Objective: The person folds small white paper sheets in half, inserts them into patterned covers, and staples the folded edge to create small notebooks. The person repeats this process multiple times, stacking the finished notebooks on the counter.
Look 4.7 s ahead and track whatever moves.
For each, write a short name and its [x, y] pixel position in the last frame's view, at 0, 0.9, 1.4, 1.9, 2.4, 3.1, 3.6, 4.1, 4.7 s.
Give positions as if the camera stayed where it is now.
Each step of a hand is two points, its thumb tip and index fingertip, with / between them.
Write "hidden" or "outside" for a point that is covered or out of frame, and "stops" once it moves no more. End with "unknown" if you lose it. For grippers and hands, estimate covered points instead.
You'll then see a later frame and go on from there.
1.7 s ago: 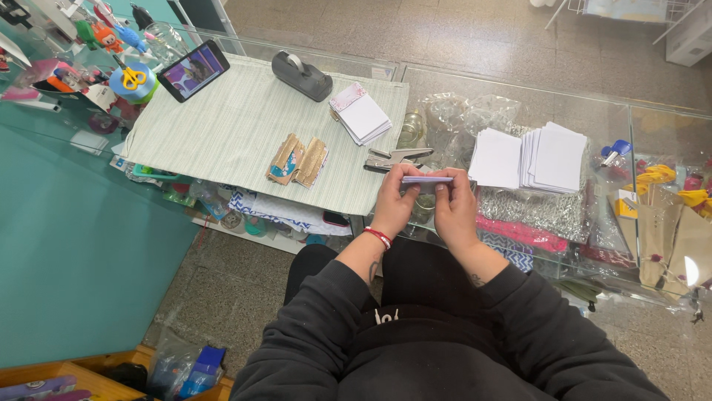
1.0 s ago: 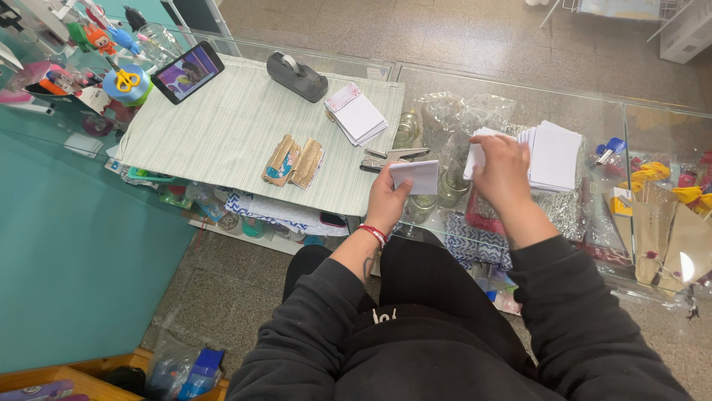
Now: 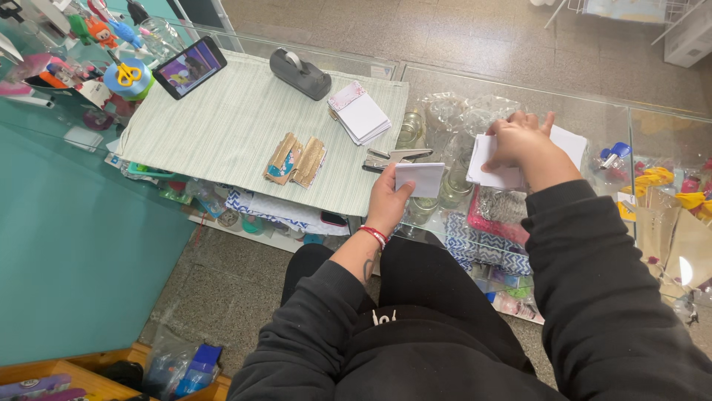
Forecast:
white paper bundle: [421, 179] [418, 178] [414, 184] [371, 178] [347, 174] [345, 175] [342, 176] [344, 176] [343, 169]
left hand: [415, 185]/[412, 170] [412, 183]/[408, 162] [409, 179]/[415, 172] [363, 181]/[358, 168] [337, 180]/[333, 168] [334, 181]/[329, 173] [334, 180]/[328, 169] [334, 181]/[330, 172] [307, 167]/[294, 154]
right hand: [485, 172]/[490, 136] [490, 174]/[490, 156] [427, 188]/[427, 176] [386, 178]/[393, 151] [362, 181]/[359, 156] [360, 183]/[359, 176] [360, 186]/[358, 181] [359, 183]/[359, 180] [361, 179]/[361, 179]

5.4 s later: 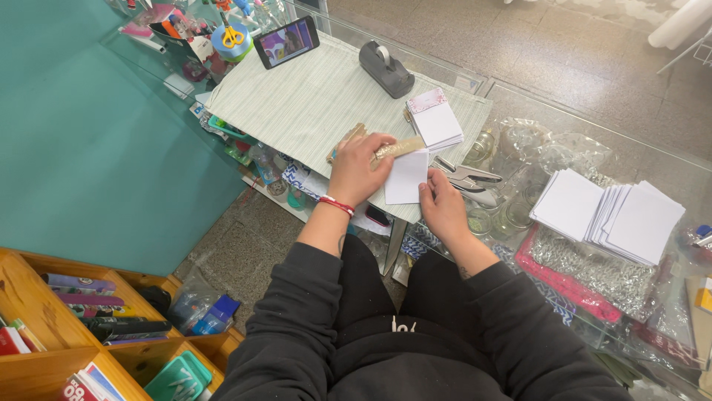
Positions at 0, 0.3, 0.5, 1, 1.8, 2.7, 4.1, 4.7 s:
white paper bundle: [406, 178] [407, 186] [407, 188] [409, 190] [413, 184] [444, 190] [392, 135] [398, 141]
gold patterned cover strip: [400, 147] [403, 161] [404, 161] [406, 163] [397, 155] [415, 187] [413, 157] [421, 161]
metal plier stapler: [467, 180] [467, 180] [467, 180] [467, 180] [467, 180] [467, 180] [438, 180] [433, 183]
left hand: [390, 157]/[391, 142] [395, 169]/[399, 152] [399, 166]/[399, 153] [406, 168]/[408, 157] [399, 159]/[398, 154] [425, 177]/[425, 180] [407, 164]/[401, 157] [413, 168]/[406, 161]
right hand: [423, 188]/[420, 178] [423, 189]/[418, 178] [425, 189]/[418, 178] [428, 189]/[419, 178] [427, 188]/[423, 171] [390, 213]/[415, 163] [434, 193]/[459, 174] [429, 190]/[443, 178]

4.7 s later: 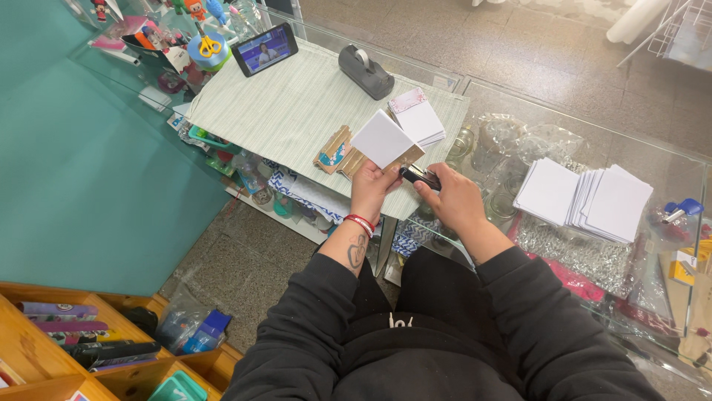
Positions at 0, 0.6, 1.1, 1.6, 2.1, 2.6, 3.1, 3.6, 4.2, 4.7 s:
white paper bundle: [383, 139] [382, 142] [383, 137] [382, 139] [383, 136] [415, 140] [417, 133] [428, 114] [427, 118] [421, 121]
gold patterned cover strip: [406, 158] [407, 159] [408, 154] [408, 156] [406, 156] [406, 168] [393, 117] [420, 85] [422, 91] [411, 98]
left hand: [399, 165]/[392, 158] [400, 169]/[395, 164] [404, 170]/[399, 165] [403, 170]/[399, 167] [400, 168]/[397, 166] [401, 169]/[397, 169] [394, 117]/[395, 121] [416, 92]/[407, 88] [411, 97]/[401, 82] [385, 160]/[379, 159]
right hand: [416, 185]/[429, 174] [418, 189]/[434, 185] [417, 183]/[434, 185] [416, 184]/[435, 185] [419, 193]/[436, 179] [417, 203]/[436, 175] [420, 200]/[435, 177] [425, 198]/[435, 174] stops

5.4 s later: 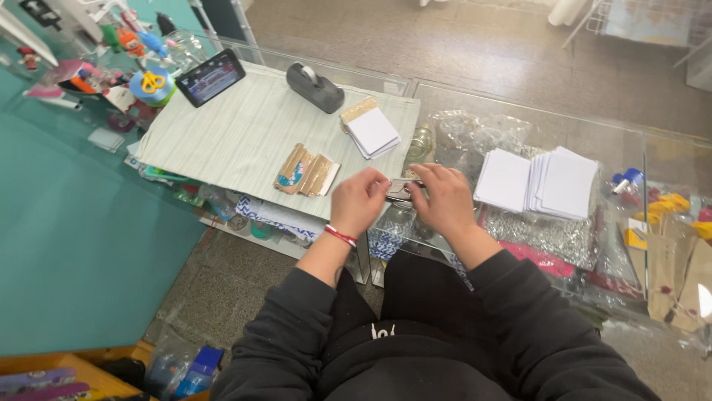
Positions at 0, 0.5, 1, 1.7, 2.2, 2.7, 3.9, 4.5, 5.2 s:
metal plier stapler: [403, 190] [374, 183] stops
white paper bundle: hidden hidden [495, 176] [427, 182] [413, 191] [428, 207] [420, 198] stops
left hand: [386, 186]/[381, 185] [430, 215]/[424, 222] [426, 208]/[427, 215] [408, 186]/[424, 199] [418, 193]/[416, 194] [431, 214]/[437, 198] [425, 204]/[421, 194] [424, 204]/[418, 191] [420, 200]/[409, 173]
right hand: [409, 187]/[412, 167] [490, 205]/[485, 193] [489, 200]/[484, 192] [448, 201]/[434, 192] [437, 212]/[434, 195] [443, 216]/[446, 184] [489, 203]/[487, 195] [490, 201]/[486, 191] [475, 191]/[466, 174]

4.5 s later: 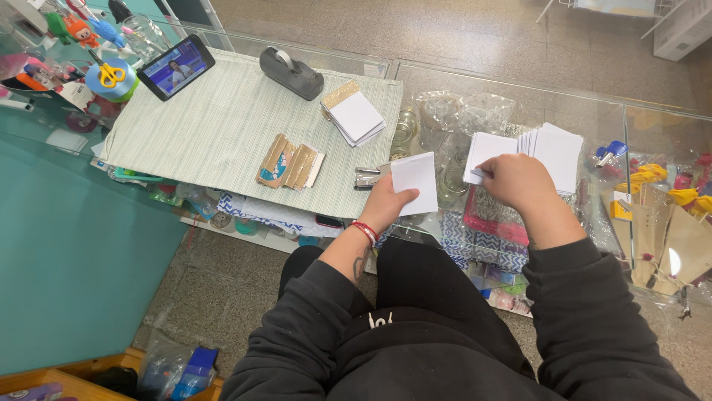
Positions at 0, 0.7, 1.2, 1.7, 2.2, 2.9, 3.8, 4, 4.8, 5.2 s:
white paper bundle: [414, 184] [417, 181] [413, 179] [423, 179] [422, 184] [419, 182] [393, 197] [394, 203] [399, 214] [400, 195]
gold patterned cover strip: hidden hidden hidden [301, 165] [301, 165] [301, 165] [328, 152] [387, 170] [382, 188] [372, 176]
left hand: [420, 191]/[413, 178] [416, 187]/[403, 160] [405, 177]/[403, 163] [416, 187]/[414, 177] [411, 191]/[409, 178] [391, 187]/[386, 165] [327, 168]/[322, 155] [374, 182]/[376, 170] [377, 198]/[382, 183] [380, 182]/[379, 181]
right hand: [486, 184]/[482, 174] [472, 174]/[463, 157] [411, 214]/[406, 192] [439, 191]/[435, 186] [436, 195]/[437, 173] [431, 188]/[428, 180] [405, 197]/[399, 185] [403, 201]/[396, 191] [403, 204]/[392, 195] [410, 193]/[404, 184]

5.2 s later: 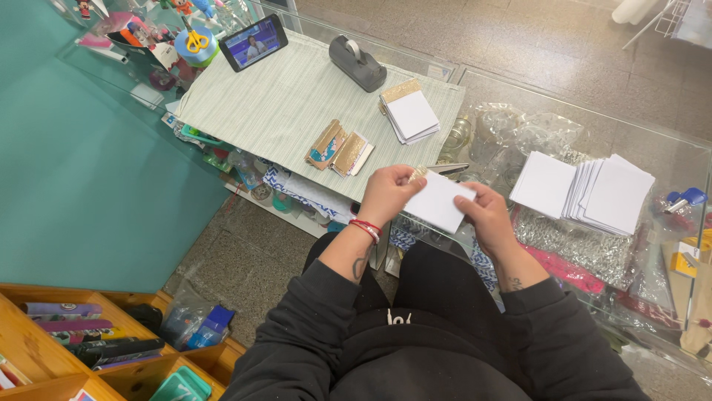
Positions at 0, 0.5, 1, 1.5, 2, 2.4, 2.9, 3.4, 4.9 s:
metal plier stapler: [446, 170] [446, 170] [446, 170] [403, 184] [416, 186] [414, 189] [421, 173] [427, 167] [428, 162]
white paper bundle: [441, 200] [446, 160] [384, 132] [394, 124] [403, 138] [402, 140] [407, 135] [408, 132] [411, 87]
gold patterned cover strip: [416, 176] [421, 187] [403, 160] [416, 151] [428, 162] [429, 162] [431, 156] [433, 150] [380, 98]
left hand: [424, 184]/[423, 182] [425, 179]/[414, 178] [389, 164]/[389, 167] [398, 155]/[397, 157] [410, 164]/[407, 162] [410, 166]/[407, 162] [412, 171]/[407, 164] [416, 171]/[409, 164] [384, 99]/[383, 106]
right hand: [451, 200]/[447, 190] [435, 197]/[432, 202] [426, 195]/[437, 164] [415, 197]/[438, 172] [423, 195]/[444, 175] [420, 197]/[439, 180] [431, 187]/[449, 185] [428, 181]/[449, 182] [414, 186]/[433, 165]

